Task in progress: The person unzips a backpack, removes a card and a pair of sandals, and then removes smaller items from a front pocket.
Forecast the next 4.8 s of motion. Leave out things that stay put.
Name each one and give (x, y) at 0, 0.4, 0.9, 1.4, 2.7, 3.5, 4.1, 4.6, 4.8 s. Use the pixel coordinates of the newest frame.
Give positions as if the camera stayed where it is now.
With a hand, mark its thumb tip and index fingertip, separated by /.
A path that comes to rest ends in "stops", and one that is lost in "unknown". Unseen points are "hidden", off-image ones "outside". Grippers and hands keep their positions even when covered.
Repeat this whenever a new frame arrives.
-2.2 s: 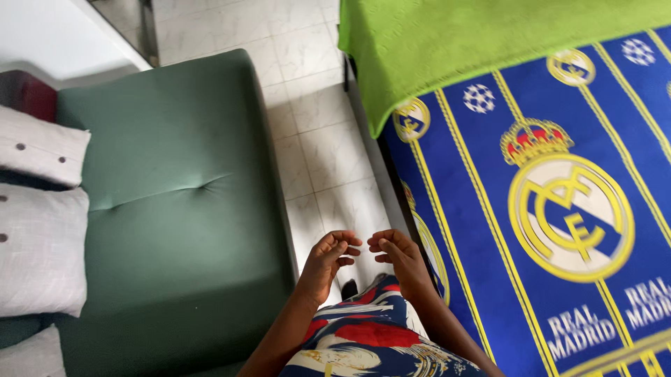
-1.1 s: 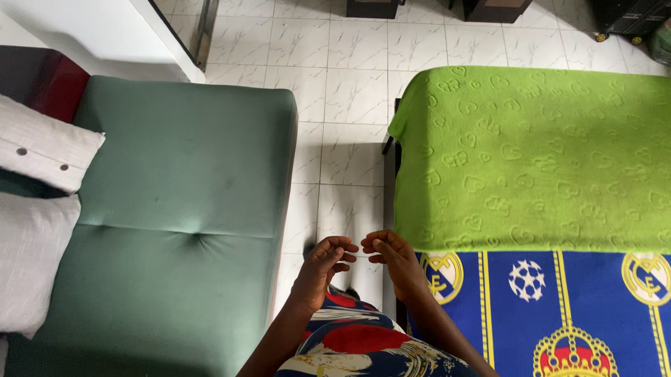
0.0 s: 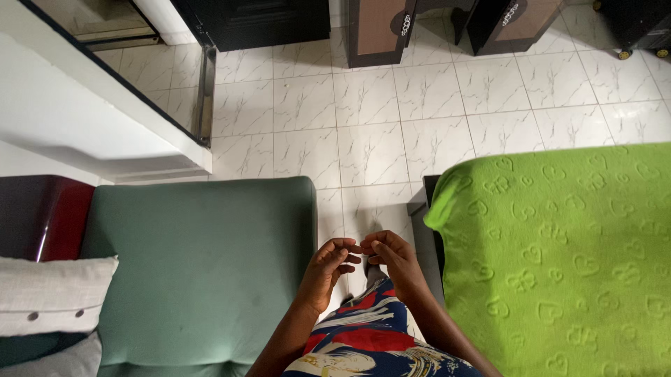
left hand: (345, 249)/(354, 245) (363, 154)/(370, 155) (397, 89)/(401, 93) (416, 29)/(421, 36) outside outside outside outside outside
right hand: (376, 242)/(367, 242) (391, 156)/(382, 157) (424, 98)/(427, 102) (436, 51)/(437, 53) outside outside outside outside outside

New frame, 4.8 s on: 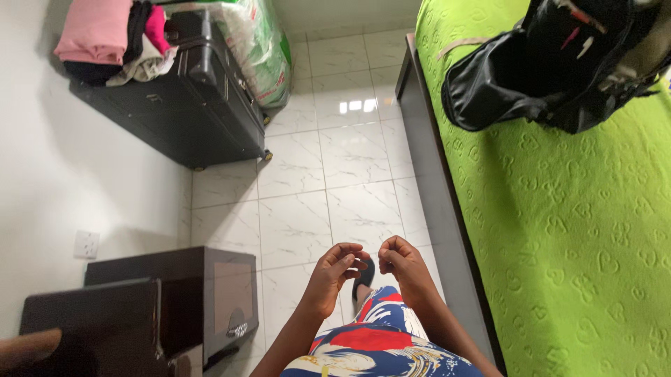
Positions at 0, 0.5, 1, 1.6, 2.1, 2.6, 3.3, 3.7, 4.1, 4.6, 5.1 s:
left hand: (352, 256)/(359, 249) (384, 165)/(392, 161) (399, 107)/(408, 107) (409, 42)/(416, 48) (449, 41)/(455, 48) (500, 31)/(505, 39) (517, 24)/(521, 32) (515, 12)/(519, 20) (514, 4)/(519, 10) outside/(517, 4) outside
right hand: (382, 252)/(383, 253) (412, 168)/(412, 171) (421, 123)/(421, 125) (422, 75)/(422, 78) (460, 71)/(458, 73) (517, 57)/(516, 58) (533, 52)/(532, 52) (526, 41)/(525, 41) (518, 33)/(516, 33) outside outside

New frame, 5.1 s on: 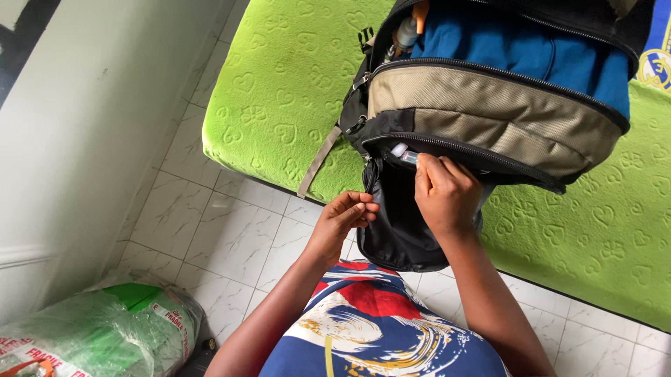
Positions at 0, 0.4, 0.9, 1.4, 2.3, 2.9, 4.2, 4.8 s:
clear toothbrush case with pink contents: (410, 157) (411, 156) (422, 156) (440, 152) (432, 227) (387, 232) (328, 197) (321, 193)
white toothbrush: (398, 150) (398, 150) (398, 150) (398, 150) (398, 150) (398, 150) (404, 144) (410, 141)
left hand: (363, 203)/(370, 199) (357, 206)/(365, 204) (361, 207)/(368, 204) (363, 209)/(371, 205) (391, 236)/(387, 214) (389, 240)/(388, 226) (333, 207)/(327, 195) (322, 206)/(317, 193)
right hand: (421, 161)/(421, 157) (424, 159)/(423, 155) (443, 157)/(444, 155) (479, 148)/(481, 148) (492, 230)/(492, 232) (411, 238)/(412, 238) (407, 153)/(396, 140) (429, 140)/(423, 131)

